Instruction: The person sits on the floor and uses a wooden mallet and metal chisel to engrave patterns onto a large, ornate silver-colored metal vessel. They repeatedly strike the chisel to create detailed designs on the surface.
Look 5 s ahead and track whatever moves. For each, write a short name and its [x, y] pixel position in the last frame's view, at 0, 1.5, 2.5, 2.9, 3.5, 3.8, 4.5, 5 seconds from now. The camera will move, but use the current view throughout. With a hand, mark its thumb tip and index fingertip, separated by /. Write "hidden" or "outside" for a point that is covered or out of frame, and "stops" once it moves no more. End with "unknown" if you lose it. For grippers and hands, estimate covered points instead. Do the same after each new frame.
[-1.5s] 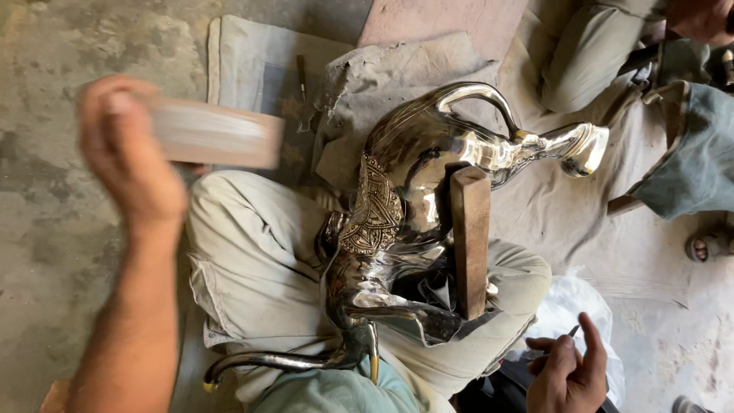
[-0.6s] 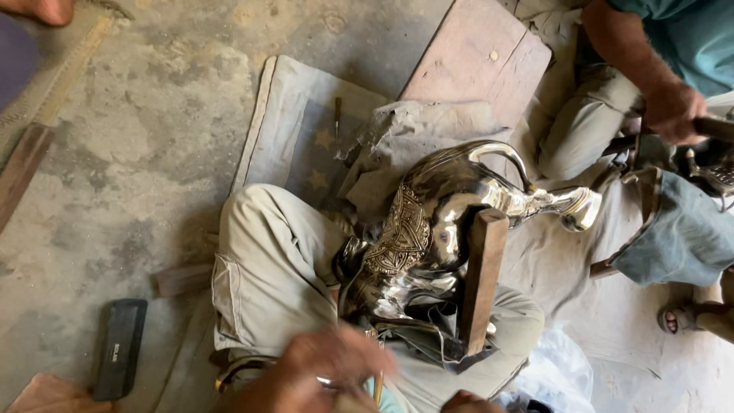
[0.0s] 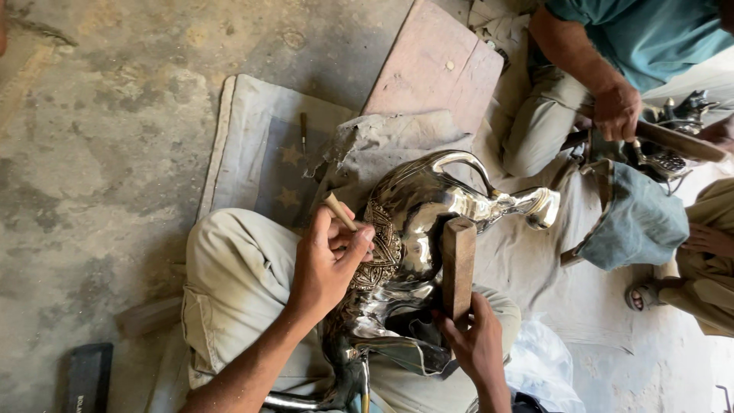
long wooden mallet: [459, 273] [459, 221] [441, 206] [477, 225] [464, 226] [489, 233] [476, 227] [453, 219]
small metal chisel: [347, 221] [392, 228] [387, 229] [390, 234] stops
left hand: [367, 235]/[353, 225] [406, 229]/[394, 227] [402, 232]/[391, 231] [403, 238]/[389, 237] [404, 240]/[392, 237] stops
right hand: [438, 312]/[456, 297] [494, 221]/[481, 196] [489, 215]/[476, 190] [508, 230]/[477, 195] [490, 227]/[481, 203] [503, 231]/[484, 208] [505, 247]/[492, 214] [505, 237]/[494, 207]

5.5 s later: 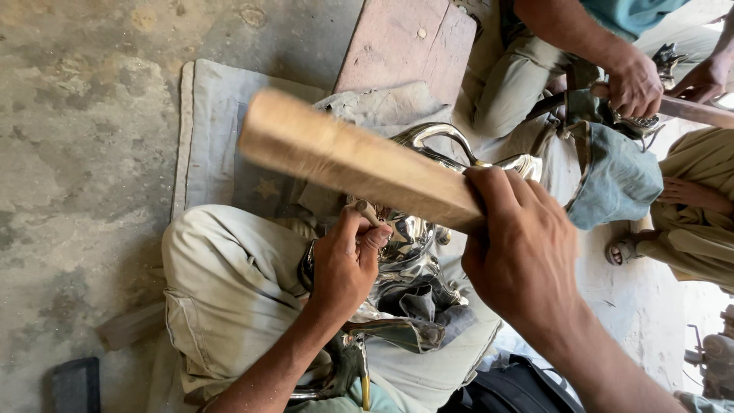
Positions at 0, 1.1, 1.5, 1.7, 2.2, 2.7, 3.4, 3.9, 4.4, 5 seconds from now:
long wooden mallet: [413, 187] [409, 217] [445, 224] [455, 222] [412, 220] [434, 226] [470, 254] [429, 240] [452, 226] [445, 260]
small metal chisel: [372, 218] hidden hidden [381, 233] hidden hidden hidden hidden [380, 243] hidden
left hand: [388, 226]/[376, 224] [387, 237]/[379, 228] [388, 237]/[381, 231] [387, 236]/[381, 231] [387, 239]/[381, 233] [386, 245]/[382, 236] [384, 252]/[380, 239] [391, 254]/[388, 235] [389, 257]/[385, 241] [386, 258]/[386, 243]
right hand: [481, 210]/[471, 181] [485, 247]/[480, 210] [497, 237]/[482, 203] [492, 234]/[481, 204] [483, 247]/[478, 213] [506, 256]/[497, 226] [500, 261]/[492, 236] [488, 262]/[493, 235] [495, 267]/[500, 238] [495, 270]/[500, 251]

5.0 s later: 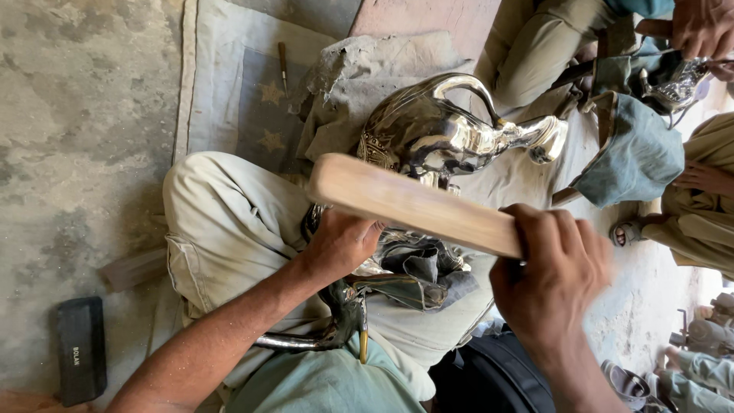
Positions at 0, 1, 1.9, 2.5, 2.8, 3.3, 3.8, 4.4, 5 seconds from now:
long wooden mallet: [456, 220] [468, 214] [504, 207] [454, 226] [481, 216] [468, 244] [440, 233] [447, 231] [453, 230]
left hand: [394, 217]/[396, 202] [382, 224]/[393, 209] [379, 225]/[390, 211] [384, 228]/[390, 214] [372, 230]/[383, 217] [365, 227]/[377, 221] [377, 232]/[392, 216] [378, 233]/[398, 215] [375, 235]/[397, 221]
right hand: [509, 234]/[517, 214] [512, 240]/[512, 224] [506, 241]/[507, 228] [509, 237]/[509, 238] [511, 240]/[507, 240] [495, 253]/[494, 241] [486, 249]/[495, 238] [481, 262]/[497, 256] [492, 248]/[495, 246]

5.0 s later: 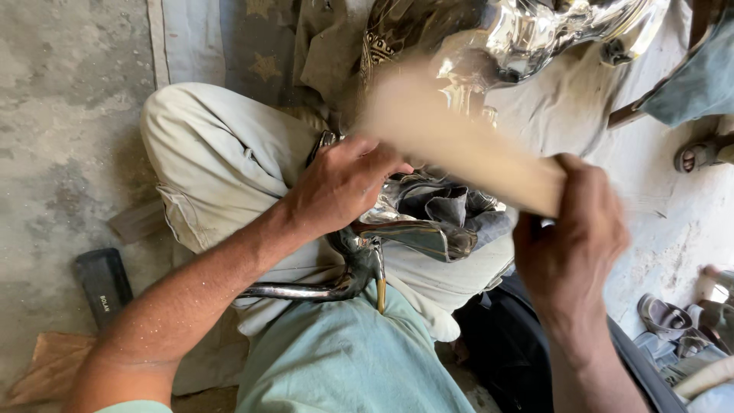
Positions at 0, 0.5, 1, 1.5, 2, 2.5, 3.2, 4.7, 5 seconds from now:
long wooden mallet: [482, 155] [490, 169] [548, 162] [634, 181] [610, 156] [591, 148] [605, 172] [569, 186] [575, 224]
left hand: [386, 166]/[410, 147] [389, 163]/[424, 145] [407, 164]/[439, 137] [392, 157]/[440, 140] [409, 158]/[437, 141] [412, 165]/[437, 138] [405, 158]/[440, 129] [397, 162]/[422, 143] [393, 166]/[418, 145]
right hand: [533, 174]/[538, 171] [537, 180]/[560, 172] [533, 187]/[542, 187] [520, 204]/[563, 196] [541, 213]/[573, 204] [538, 214]/[567, 205] [514, 222]/[559, 211] [539, 221]/[556, 210] [524, 225]/[568, 208]

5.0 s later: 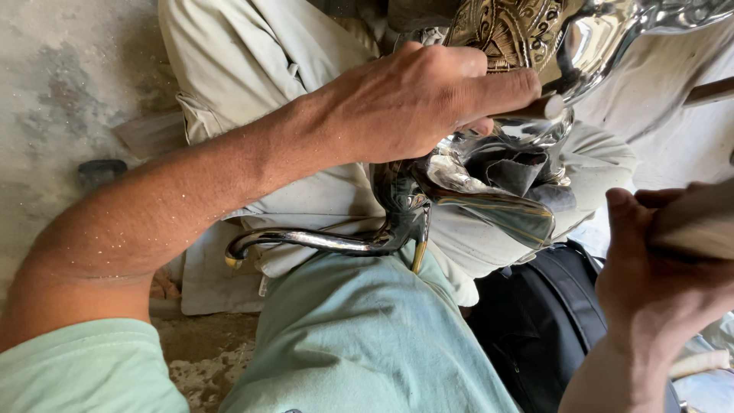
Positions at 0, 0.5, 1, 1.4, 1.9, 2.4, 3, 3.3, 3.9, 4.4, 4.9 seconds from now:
long wooden mallet: [700, 224] [633, 143] [632, 139] [604, 125] [692, 142] [714, 208] [713, 190] [666, 137] outside [644, 134] outside
small metal chisel: [529, 111] [514, 116] [497, 121] [494, 122] [516, 119] [513, 119] [519, 102] [516, 109] [516, 104] [498, 110] [514, 102]
left hand: [487, 113]/[544, 89] [478, 107]/[538, 92] [478, 112]/[518, 108] [477, 106]/[512, 113] [483, 100]/[539, 99] [481, 96]/[548, 90] [484, 95]/[539, 73] [477, 85]/[538, 78] [478, 88]/[539, 75] [471, 89]/[536, 71] [481, 87]/[535, 77]
right hand: [618, 211]/[703, 204] [647, 209]/[685, 193] [630, 204]/[700, 188] [637, 200]/[691, 183] [664, 178]/[715, 150] [649, 178]/outside [623, 164]/[718, 146] [623, 163]/[711, 143] [633, 194]/[715, 165] [650, 191]/outside [632, 187]/[713, 173]

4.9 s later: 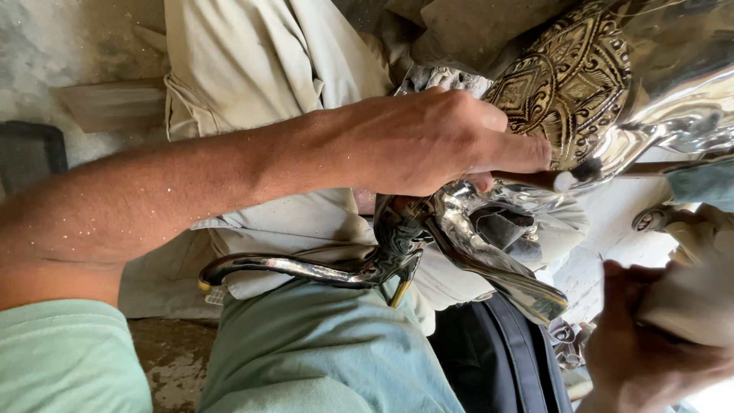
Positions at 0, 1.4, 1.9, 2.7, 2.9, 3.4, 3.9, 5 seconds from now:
long wooden mallet: [694, 301] [682, 301] [642, 226] [702, 300] [702, 294] [720, 302] outside [578, 242]
small metal chisel: [533, 179] [523, 176] [508, 176] [510, 164] [516, 159] [509, 157] outside outside
left hand: [505, 156]/[558, 162] [492, 149]/[556, 156] [486, 150]/[545, 149] [483, 153]/[545, 137] [486, 147]/[541, 133] [475, 143]/[522, 133] [390, 18]/[388, 10] [468, 29]/outside
right hand: [605, 269]/[669, 272] [614, 280]/[664, 276] [619, 282]/[641, 288] [633, 268]/[654, 273] [633, 269]/[649, 274] [626, 265]/[648, 269] [640, 270]/[661, 278] [524, 240]/[523, 244]

